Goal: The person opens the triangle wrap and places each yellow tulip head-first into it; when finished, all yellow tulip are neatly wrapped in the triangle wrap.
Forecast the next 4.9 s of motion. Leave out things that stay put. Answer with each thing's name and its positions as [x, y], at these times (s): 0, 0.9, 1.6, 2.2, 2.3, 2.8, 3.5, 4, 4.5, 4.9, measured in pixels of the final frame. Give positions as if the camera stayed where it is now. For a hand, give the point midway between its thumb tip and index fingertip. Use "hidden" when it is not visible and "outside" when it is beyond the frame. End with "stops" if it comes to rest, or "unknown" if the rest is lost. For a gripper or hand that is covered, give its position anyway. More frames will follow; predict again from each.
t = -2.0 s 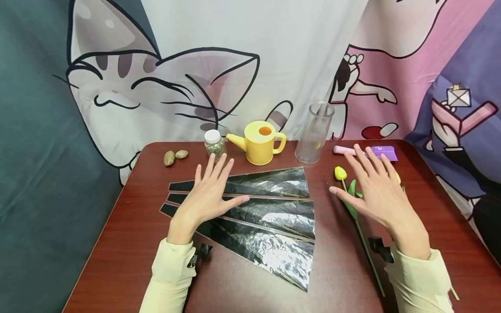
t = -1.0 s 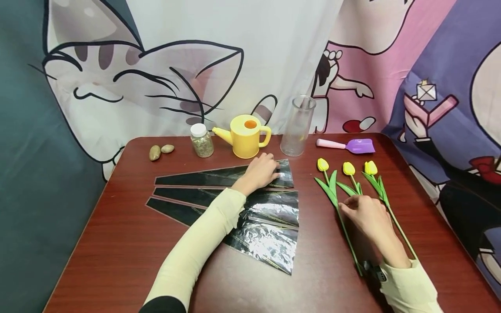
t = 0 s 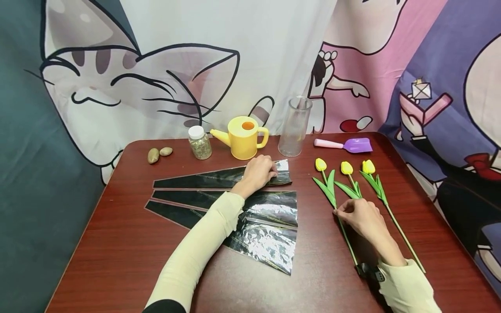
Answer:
yellow tulip: [336, 209] [336, 205] [342, 180] [350, 164] [348, 164] [310, 167] [290, 170] [289, 172] stops
right hand: [338, 214] [338, 208] [340, 184] [347, 163] [343, 162] [307, 166] [290, 171] [296, 172] [325, 160] [322, 169]

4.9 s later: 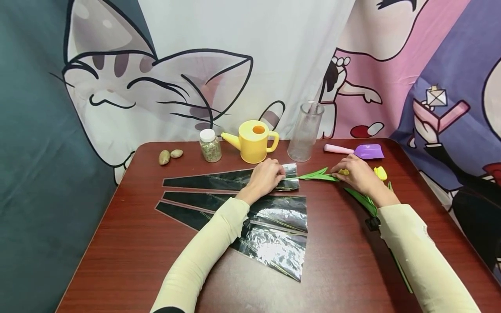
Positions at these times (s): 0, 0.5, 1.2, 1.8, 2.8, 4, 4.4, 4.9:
yellow tulip: [297, 178] [297, 179] [287, 178] [272, 182] [272, 182] [270, 181] [270, 181] [262, 180]
right hand: [333, 174] [331, 177] [318, 179] [302, 180] [300, 181] [319, 179] [319, 179] [311, 177]

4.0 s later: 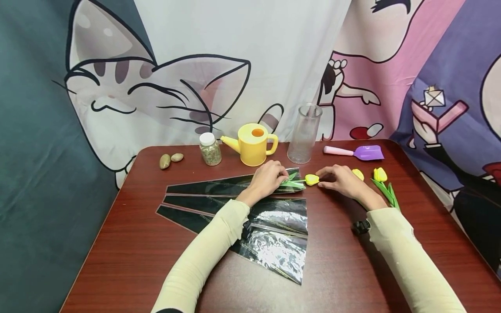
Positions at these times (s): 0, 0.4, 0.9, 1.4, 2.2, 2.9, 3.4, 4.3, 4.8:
yellow tulip: [269, 183] [269, 183] [261, 183] [254, 183] [250, 185] stops
black and clear triangle wrap: [250, 212] [250, 212] [250, 212] [250, 212] [250, 212] [250, 212] [250, 212] [241, 206] [240, 204]
left hand: [288, 178] [288, 178] [289, 177] [290, 176] [289, 176] [290, 187] [292, 212] stops
right hand: [319, 180] [318, 181] [310, 179] [302, 179] [303, 179] [360, 181] [385, 221] [384, 228] [384, 227]

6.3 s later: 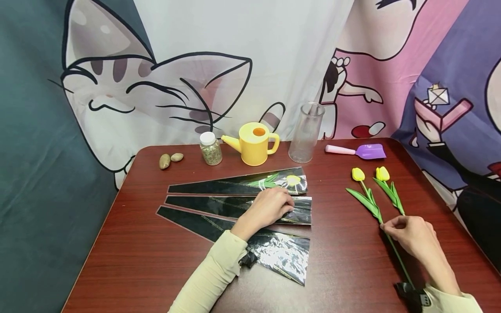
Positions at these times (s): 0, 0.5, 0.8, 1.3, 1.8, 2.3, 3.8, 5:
yellow tulip: [381, 222] [377, 214] [375, 207] [378, 200] [384, 200] [355, 203] [311, 209] [309, 209]
right hand: [386, 228] [382, 221] [379, 215] [380, 204] [379, 202] [351, 207] [329, 205] [346, 209]

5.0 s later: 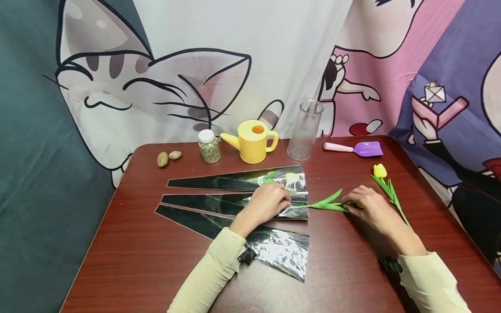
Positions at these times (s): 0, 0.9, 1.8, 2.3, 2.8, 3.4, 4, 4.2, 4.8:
yellow tulip: [308, 206] [304, 208] [284, 208] [281, 208] [280, 208] stops
right hand: [345, 206] [336, 210] [314, 210] [310, 209] [310, 210] [323, 207] [334, 213] stops

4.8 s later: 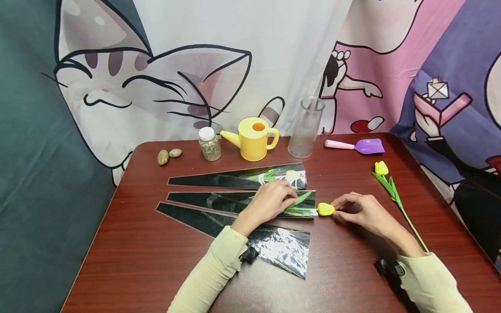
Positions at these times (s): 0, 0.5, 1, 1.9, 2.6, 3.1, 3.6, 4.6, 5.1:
yellow tulip: [278, 208] [263, 207] [256, 207] stops
left hand: [298, 202] [299, 203] [298, 203] [298, 205] [297, 228] [290, 251] [289, 253] [294, 247] [293, 245]
right hand: [335, 212] [320, 212] [313, 212] [344, 211] [408, 204] [413, 208] [412, 209] [409, 212] [407, 212]

